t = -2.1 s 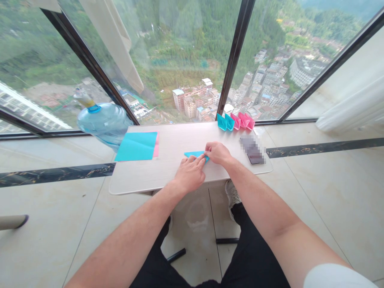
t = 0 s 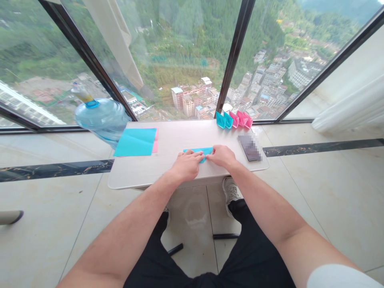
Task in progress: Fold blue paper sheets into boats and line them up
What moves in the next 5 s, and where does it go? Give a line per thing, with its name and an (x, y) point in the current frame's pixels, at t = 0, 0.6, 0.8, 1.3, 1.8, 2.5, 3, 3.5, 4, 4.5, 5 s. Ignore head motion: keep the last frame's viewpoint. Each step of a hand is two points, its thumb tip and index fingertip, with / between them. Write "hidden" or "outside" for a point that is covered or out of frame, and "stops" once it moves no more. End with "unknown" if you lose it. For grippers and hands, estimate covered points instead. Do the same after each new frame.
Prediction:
folded blue paper triangle: (200, 152) (199, 152) (202, 151) (201, 152) (201, 153) (199, 156) (198, 159) stops
left hand: (195, 166)/(206, 157) (199, 168)/(204, 157) (198, 168)/(204, 155) (199, 168)/(205, 157) (199, 168)/(204, 157) (193, 156)/(192, 150) (192, 157)/(194, 151) (193, 158)/(193, 155) (193, 159)/(195, 155) (192, 158)/(195, 156) (191, 155)/(195, 157)
right hand: (207, 156)/(212, 155) (213, 149)/(215, 151) (210, 148)/(212, 142) (207, 155)/(208, 148) (207, 155)/(209, 152) (204, 155)/(200, 147) (202, 155)/(199, 154) (203, 156)/(201, 152) (202, 156)/(200, 154) stops

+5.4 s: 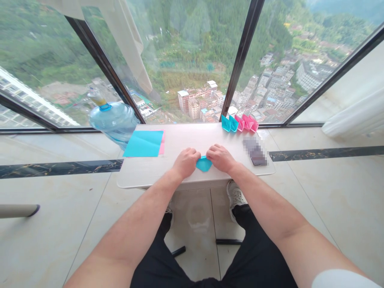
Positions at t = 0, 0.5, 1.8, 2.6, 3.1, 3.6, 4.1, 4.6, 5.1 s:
left hand: (196, 158)/(198, 161) (197, 164)/(199, 163) (199, 165)/(206, 161) (202, 166)/(206, 160) (211, 178)/(205, 162) (211, 177)/(205, 160) (210, 175)/(206, 159) (210, 175)/(207, 159) (211, 174)/(203, 157)
right hand: (207, 157)/(207, 159) (208, 158)/(208, 160) (215, 160)/(211, 161) (221, 160)/(219, 163) (219, 166)/(216, 162) (217, 167)/(211, 159) (214, 168)/(207, 159) (216, 167)/(210, 159) (222, 159)/(219, 152)

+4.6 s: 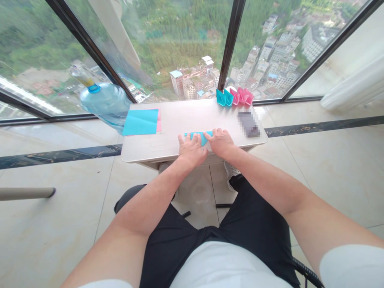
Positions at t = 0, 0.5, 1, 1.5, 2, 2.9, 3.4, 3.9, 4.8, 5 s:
left hand: (205, 148)/(203, 134) (206, 147)/(198, 133) (199, 138)/(197, 135) (200, 139)/(197, 134) (201, 138)/(199, 131) (194, 130)/(194, 123) (193, 134)/(197, 134) (191, 133)/(194, 135) (191, 137)/(193, 140) (190, 139)/(192, 141)
right hand: (211, 141)/(205, 134) (217, 133)/(213, 127) (207, 135)/(204, 130) (207, 135)/(205, 135) (206, 129)/(205, 130) (208, 133)/(206, 134) (205, 133)/(203, 134) (208, 133)/(204, 134) (208, 136)/(203, 138) (208, 136)/(203, 139)

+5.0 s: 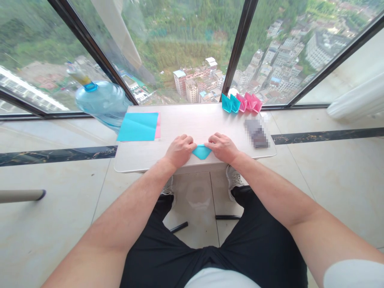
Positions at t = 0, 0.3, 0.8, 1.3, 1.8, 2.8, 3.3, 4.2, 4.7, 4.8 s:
folded blue paper triangle: (202, 151) (203, 152) (203, 152) (202, 152) (202, 150) (203, 149) (202, 149) (199, 149) (203, 141) (203, 140)
left hand: (192, 148)/(194, 149) (198, 152)/(196, 150) (198, 152)/(199, 147) (198, 152)/(199, 149) (197, 151)/(200, 146) (198, 153)/(201, 150) (199, 154)/(201, 148) (185, 141)/(187, 141) (192, 137)/(189, 134) (192, 136)/(188, 133)
right hand: (211, 145)/(206, 147) (210, 148)/(205, 149) (210, 147)/(205, 149) (210, 147)/(205, 150) (210, 146)/(206, 149) (211, 146)/(209, 149) (211, 146)/(208, 149) (211, 143)/(206, 144) (213, 137)/(211, 133) (214, 136)/(213, 133)

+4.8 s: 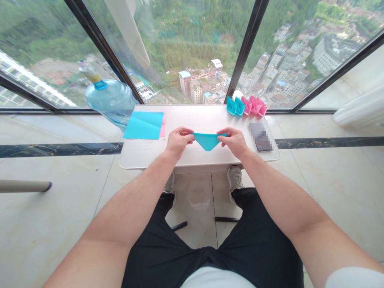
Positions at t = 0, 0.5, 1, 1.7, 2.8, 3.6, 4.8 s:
left hand: (196, 136)/(193, 133) (195, 136)/(193, 133) (192, 135)/(189, 132) (198, 133)/(190, 134) (199, 138)/(197, 141) (203, 141)/(202, 144) (207, 138)/(204, 142)
right hand: (218, 137)/(217, 134) (216, 136)/(216, 135) (217, 136)/(217, 134) (221, 136)/(220, 135) (216, 138)/(216, 137) (216, 133)/(218, 136) (211, 128)/(214, 134)

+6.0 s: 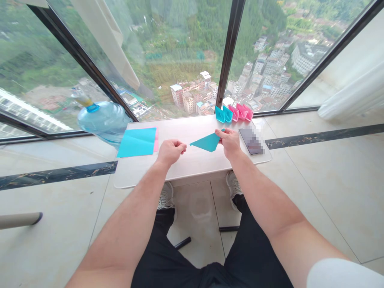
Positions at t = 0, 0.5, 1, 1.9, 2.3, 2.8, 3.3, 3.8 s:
folded blue paper triangle: (208, 142) (201, 152) (196, 147) (194, 143) stops
left hand: (186, 145)/(185, 150) (198, 147)/(197, 151) (193, 146)/(191, 149) (196, 141)/(193, 138) (196, 142)/(192, 140) (196, 141)/(190, 142) (196, 141)/(190, 139) (196, 142)/(192, 135)
right hand: (214, 130)/(218, 134) (197, 143)/(202, 143) (213, 129)/(218, 135) (191, 146)/(193, 143) stops

